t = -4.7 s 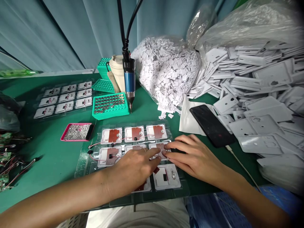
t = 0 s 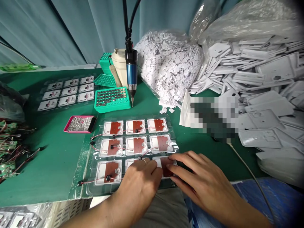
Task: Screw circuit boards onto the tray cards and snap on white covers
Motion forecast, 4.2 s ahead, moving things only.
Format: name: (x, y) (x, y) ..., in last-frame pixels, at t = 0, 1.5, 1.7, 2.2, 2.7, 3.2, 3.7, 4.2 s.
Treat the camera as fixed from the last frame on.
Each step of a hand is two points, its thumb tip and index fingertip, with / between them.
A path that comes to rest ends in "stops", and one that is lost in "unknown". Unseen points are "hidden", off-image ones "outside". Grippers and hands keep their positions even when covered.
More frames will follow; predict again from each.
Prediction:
blue and black electric screwdriver: (132, 74) (132, 74) (132, 74) (113, 62) (94, 79) (70, 102) (59, 103) (86, 94)
brown and green circuit board with wires: (167, 167) (168, 167) (170, 166) (165, 161) stops
left hand: (156, 175)/(159, 181) (162, 182)/(169, 171) (173, 188)/(170, 174) (73, 142)/(80, 137) (78, 121)/(82, 124) (108, 134)/(108, 139) (104, 131)/(107, 134) (109, 133)/(114, 133)
right hand: (174, 173)/(168, 169) (176, 170)/(170, 171) (176, 140)/(168, 134) (107, 54)/(106, 27) unknown

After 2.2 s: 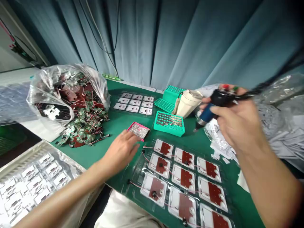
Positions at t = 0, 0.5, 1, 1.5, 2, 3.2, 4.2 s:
blue and black electric screwdriver: (211, 109) (199, 118) (185, 128) (184, 128) (184, 123) (182, 122) (182, 126)
left hand: (140, 144)/(143, 142) (140, 128)/(140, 131) (163, 152)/(160, 155) (164, 148)/(163, 152) (165, 151)/(166, 152) (163, 142)/(162, 145) (164, 145)/(161, 145)

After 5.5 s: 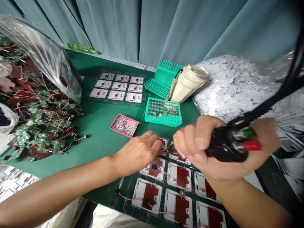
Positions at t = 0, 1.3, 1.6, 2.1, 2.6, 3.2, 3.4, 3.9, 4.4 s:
blue and black electric screwdriver: (209, 145) (208, 142) (214, 148) (201, 144) (192, 146) (210, 169) (220, 181) (196, 179) (215, 193)
left hand: (160, 149)/(155, 151) (159, 146)/(154, 150) (163, 150)/(158, 152) (160, 147)/(154, 151) (158, 151)/(157, 155) (160, 157)/(162, 158) (161, 159)/(164, 162) (153, 170)/(155, 170) (162, 172)/(158, 173)
right hand: (269, 120)/(202, 150) outside/(208, 142) outside/(211, 147) unknown

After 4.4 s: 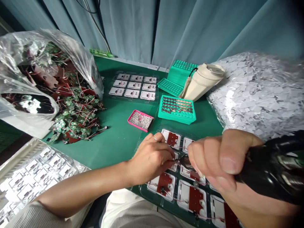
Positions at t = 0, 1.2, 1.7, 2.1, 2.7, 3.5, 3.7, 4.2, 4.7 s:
blue and black electric screwdriver: (235, 166) (212, 160) (246, 184) (233, 189) (200, 165) (267, 190) (272, 194) (257, 186) (242, 176)
left hand: (177, 161)/(173, 163) (168, 160)/(166, 168) (174, 167)/(166, 170) (171, 165)/(166, 170) (161, 156)/(158, 161) (179, 169)/(168, 175) (179, 170)/(170, 176) (176, 171)/(170, 174) (172, 165)/(172, 166)
right hand: (303, 168)/(237, 170) (294, 135)/(206, 166) unknown

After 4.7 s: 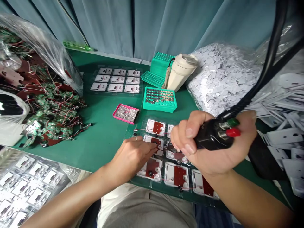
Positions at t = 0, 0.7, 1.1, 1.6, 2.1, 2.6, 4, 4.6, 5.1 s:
blue and black electric screwdriver: (200, 139) (194, 150) (201, 171) (184, 173) (198, 182) (193, 189) (189, 190) (190, 175) (180, 173)
left hand: (156, 149)/(157, 151) (154, 153)/(149, 160) (156, 160)/(148, 167) (146, 166)/(152, 169) (154, 164)/(149, 170) (156, 165)/(157, 168) (151, 163)/(147, 173) (153, 156)/(152, 153) unknown
right hand: (266, 103)/(192, 139) (255, 115)/(182, 156) unknown

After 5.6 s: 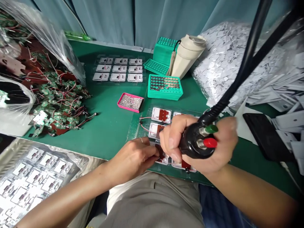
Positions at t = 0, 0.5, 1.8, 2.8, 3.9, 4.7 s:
blue and black electric screwdriver: (189, 143) (234, 155) (240, 164) hidden outside outside
left hand: (159, 157)/(160, 163) (166, 155)/(161, 159) (167, 156)/(159, 163) (187, 159)/(176, 166) (197, 161)/(193, 167) (150, 117)/(150, 119)
right hand: (231, 121)/(180, 154) outside/(224, 157) unknown

